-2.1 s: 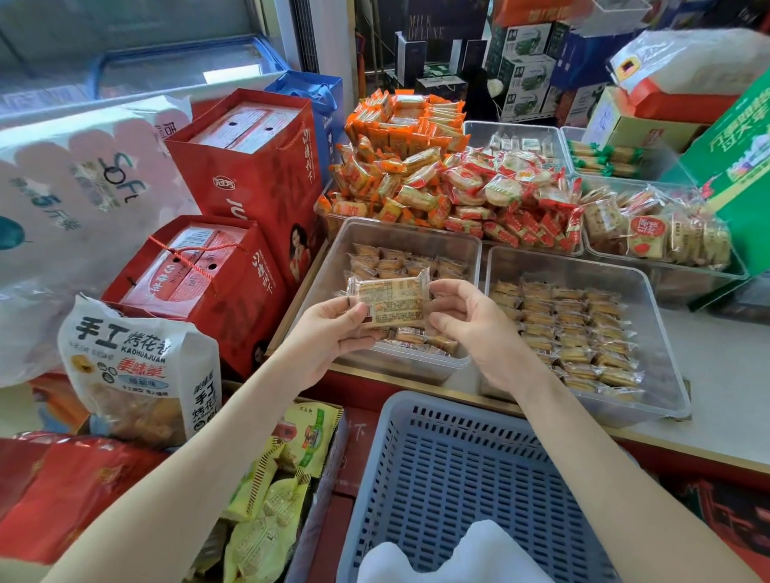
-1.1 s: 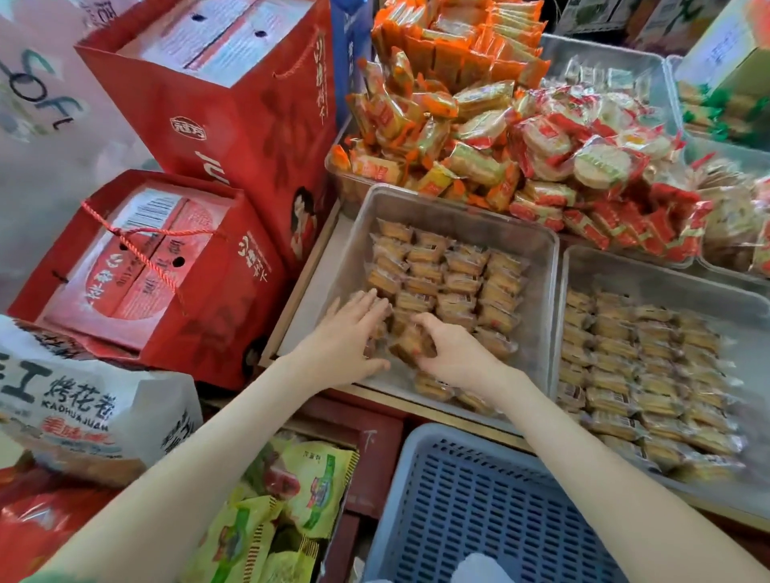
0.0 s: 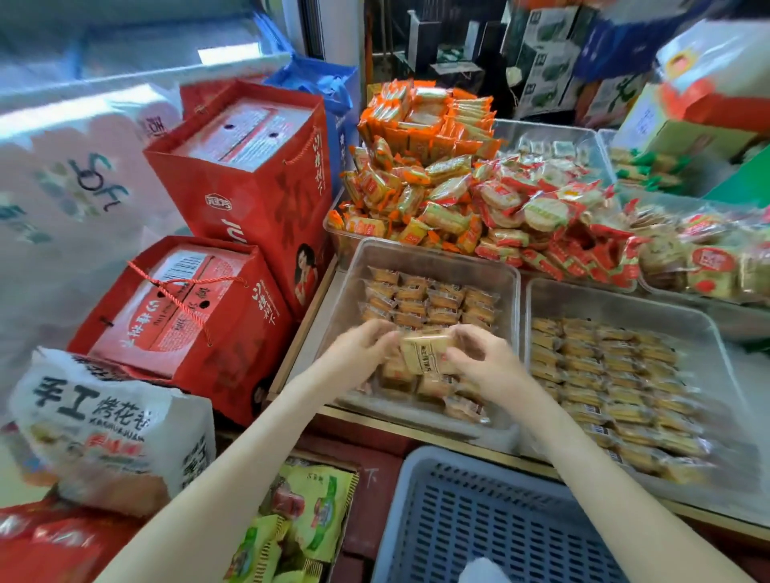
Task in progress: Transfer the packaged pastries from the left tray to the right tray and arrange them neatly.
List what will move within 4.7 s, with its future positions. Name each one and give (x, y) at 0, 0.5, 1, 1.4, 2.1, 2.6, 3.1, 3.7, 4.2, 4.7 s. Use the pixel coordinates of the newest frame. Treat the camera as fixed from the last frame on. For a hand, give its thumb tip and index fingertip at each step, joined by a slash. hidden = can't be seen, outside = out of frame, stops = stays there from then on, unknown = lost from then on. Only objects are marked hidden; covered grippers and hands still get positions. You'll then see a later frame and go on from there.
clear-wrapped golden pastry: (427, 355) (519, 427) (517, 489) (477, 478) (526, 495) (521, 464) (528, 444) (491, 420) (455, 394) (397, 378)
left hand: (396, 334)/(399, 325) (467, 418)/(465, 421) (451, 473)/(449, 480) (404, 443)/(412, 463) (536, 440)/(537, 433) (517, 441)/(513, 410) (501, 439)/(498, 403) (460, 411)/(463, 388) (431, 410)/(444, 381) (380, 359)/(377, 320)
right hand: (446, 348)/(442, 328) (559, 399)/(543, 386) (555, 450)/(553, 457) (530, 496)/(522, 446) (504, 486)/(487, 463) (542, 448)/(522, 437) (543, 409)/(548, 391) (530, 392)/(535, 386) (440, 396)/(433, 377) (403, 385)/(392, 357)

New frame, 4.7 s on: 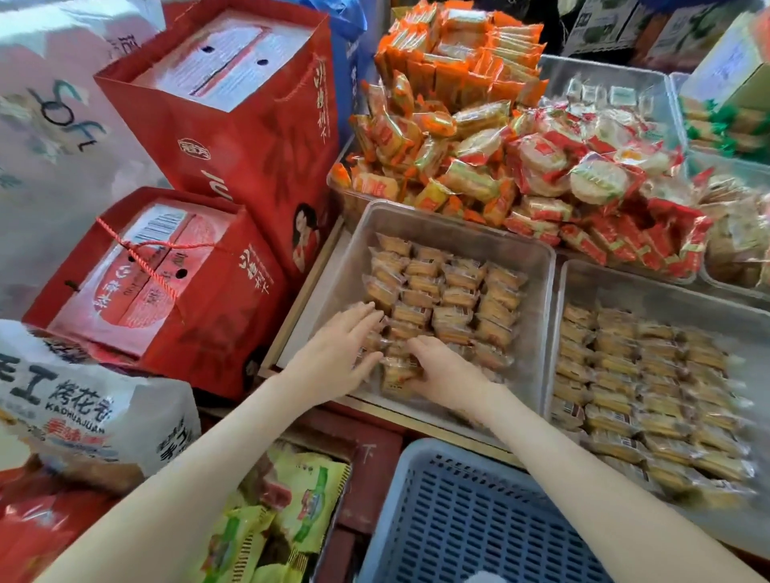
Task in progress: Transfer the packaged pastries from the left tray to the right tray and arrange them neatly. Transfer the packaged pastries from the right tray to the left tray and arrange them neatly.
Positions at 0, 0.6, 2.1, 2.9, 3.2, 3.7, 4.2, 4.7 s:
clear-wrapped golden pastry: hidden hidden (584, 374) outside outside outside outside outside
left hand: (383, 349)/(382, 303) (429, 332)/(435, 280) (532, 378)/(533, 397) outside outside outside (530, 343)/(516, 314) (450, 309)/(439, 277)
right hand: (407, 377)/(397, 343) (480, 280)/(474, 256) (663, 370)/(661, 378) outside outside outside (623, 351)/(627, 314) (467, 278)/(463, 258)

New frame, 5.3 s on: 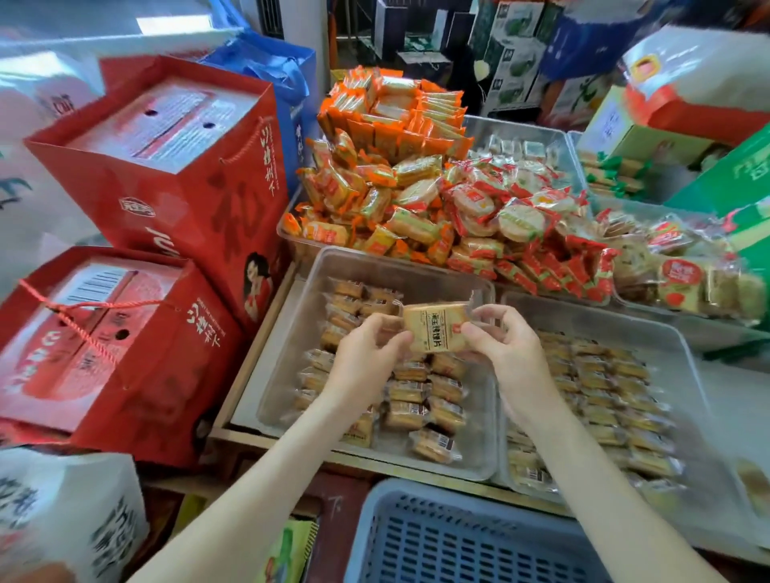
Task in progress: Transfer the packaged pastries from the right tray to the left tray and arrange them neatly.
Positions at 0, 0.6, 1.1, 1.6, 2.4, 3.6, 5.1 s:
clear-wrapped golden pastry: (437, 327) (497, 463) (533, 514) (605, 519) (662, 548) (540, 461) (424, 286)
left hand: (407, 332)/(407, 323) (438, 477)/(440, 500) (467, 509)/(461, 507) outside/(587, 468) (604, 529)/(615, 541) (479, 456)/(478, 463) (407, 304)/(407, 287)
right hand: (462, 327)/(467, 316) (553, 461)/(553, 467) (617, 532)/(627, 546) (649, 554)/(659, 560) (708, 566)/(659, 517) (620, 489)/(608, 458) (424, 297)/(428, 282)

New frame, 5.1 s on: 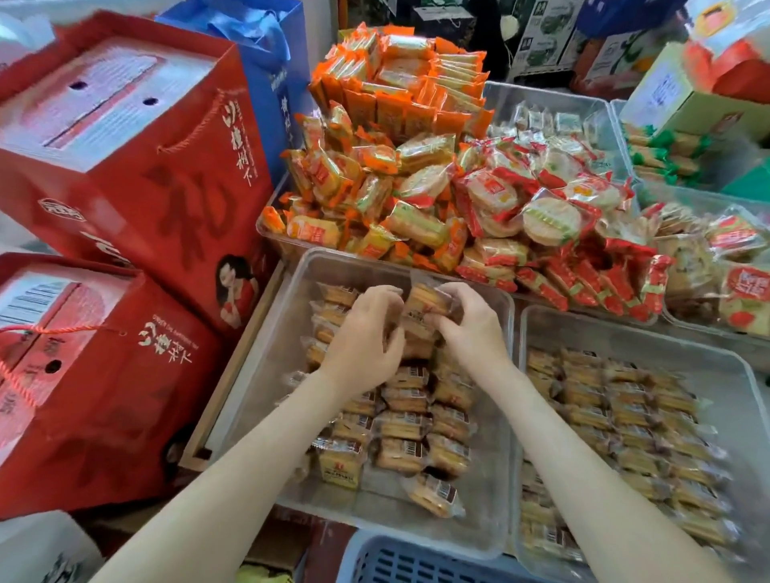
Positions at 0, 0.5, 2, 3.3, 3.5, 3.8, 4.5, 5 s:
clear-wrapped golden pastry: hidden hidden (403, 353) (529, 520) outside outside outside outside
left hand: (405, 326)/(405, 303) (409, 371)/(400, 323) (401, 387)/(393, 321) (478, 523)/(475, 513) outside outside outside outside
right hand: (427, 315)/(432, 297) (448, 309)/(454, 294) (424, 358)/(409, 328) (594, 525)/(562, 483) outside/(590, 573) outside outside outside

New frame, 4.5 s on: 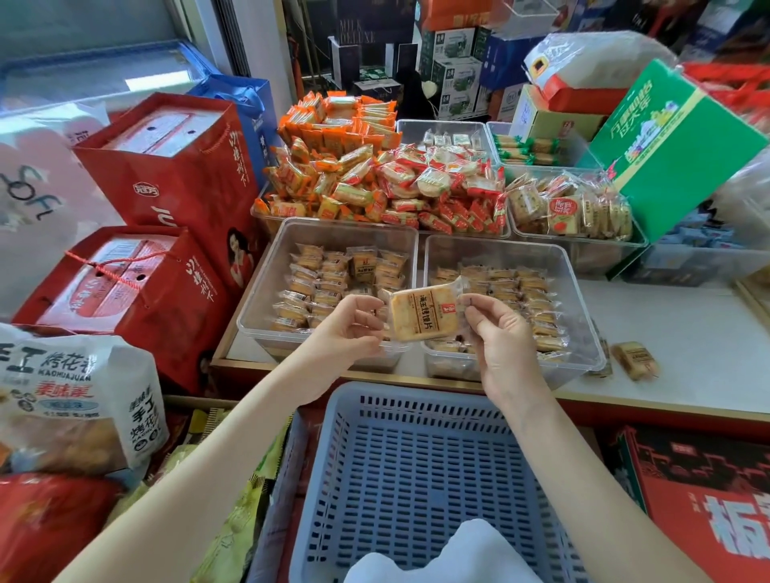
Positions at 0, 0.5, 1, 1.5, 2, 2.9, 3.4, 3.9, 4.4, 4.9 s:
clear-wrapped golden pastry: (425, 313) (378, 316) (369, 300) (358, 247) (352, 265) (364, 268) stops
clear-wrapped golden pastry: hidden hidden hidden hidden hidden (359, 297) (364, 263) (401, 301) (418, 309) (417, 316)
left hand: (383, 340)/(387, 309) (377, 308)/(389, 299) (357, 295)/(364, 295) (350, 245)/(358, 249) (346, 280)/(340, 261) (343, 279)/(336, 259) (348, 269)/(344, 264) (375, 304)/(366, 298) (382, 317)/(376, 307) (400, 325)/(390, 300)
right hand: (465, 312)/(457, 298) (429, 305)/(420, 278) (403, 301)/(396, 287) (345, 257)/(359, 239) (353, 270)/(349, 252) (354, 299)/(345, 289) (389, 247)/(375, 245) (438, 285)/(425, 291) (459, 295)/(448, 299) (455, 299)/(446, 305)

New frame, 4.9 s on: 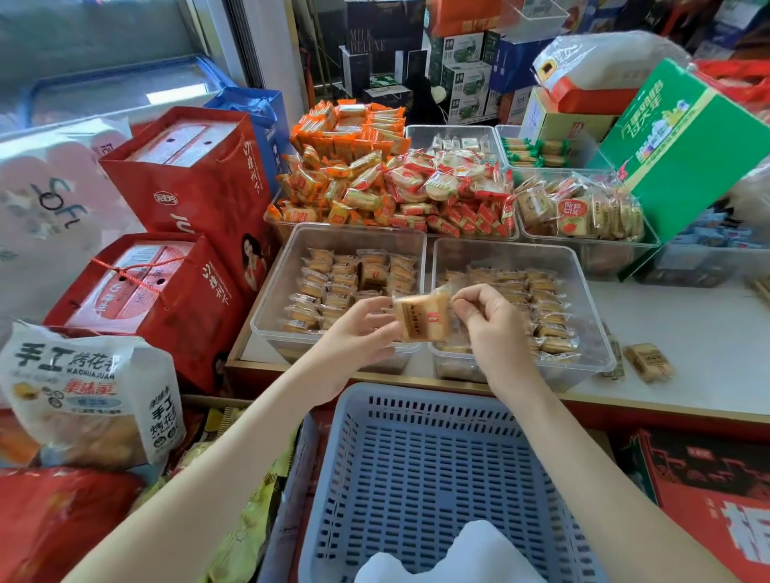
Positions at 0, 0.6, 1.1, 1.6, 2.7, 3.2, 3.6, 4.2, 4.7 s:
clear-wrapped golden pastry: (422, 316) (395, 305) (371, 298) (369, 252) (366, 276) stops
clear-wrapped golden pastry: hidden hidden hidden hidden hidden (407, 310) (417, 331) (428, 305) (400, 296)
left hand: (405, 325)/(396, 302) (387, 305)/(399, 292) (366, 295)/(372, 292) (356, 259)/(359, 257) (355, 283)/(339, 262) (384, 310)/(378, 310) (385, 333)/(383, 331) (385, 317)/(384, 289) (400, 297)/(398, 293)
right hand: (460, 300)/(451, 306) (432, 301)/(421, 286) (408, 293)/(400, 283) (368, 255)/(372, 238) (370, 278)/(365, 265) (434, 298)/(429, 296) (450, 323)/(446, 321) (461, 295)/(460, 294) (444, 290)/(432, 276)

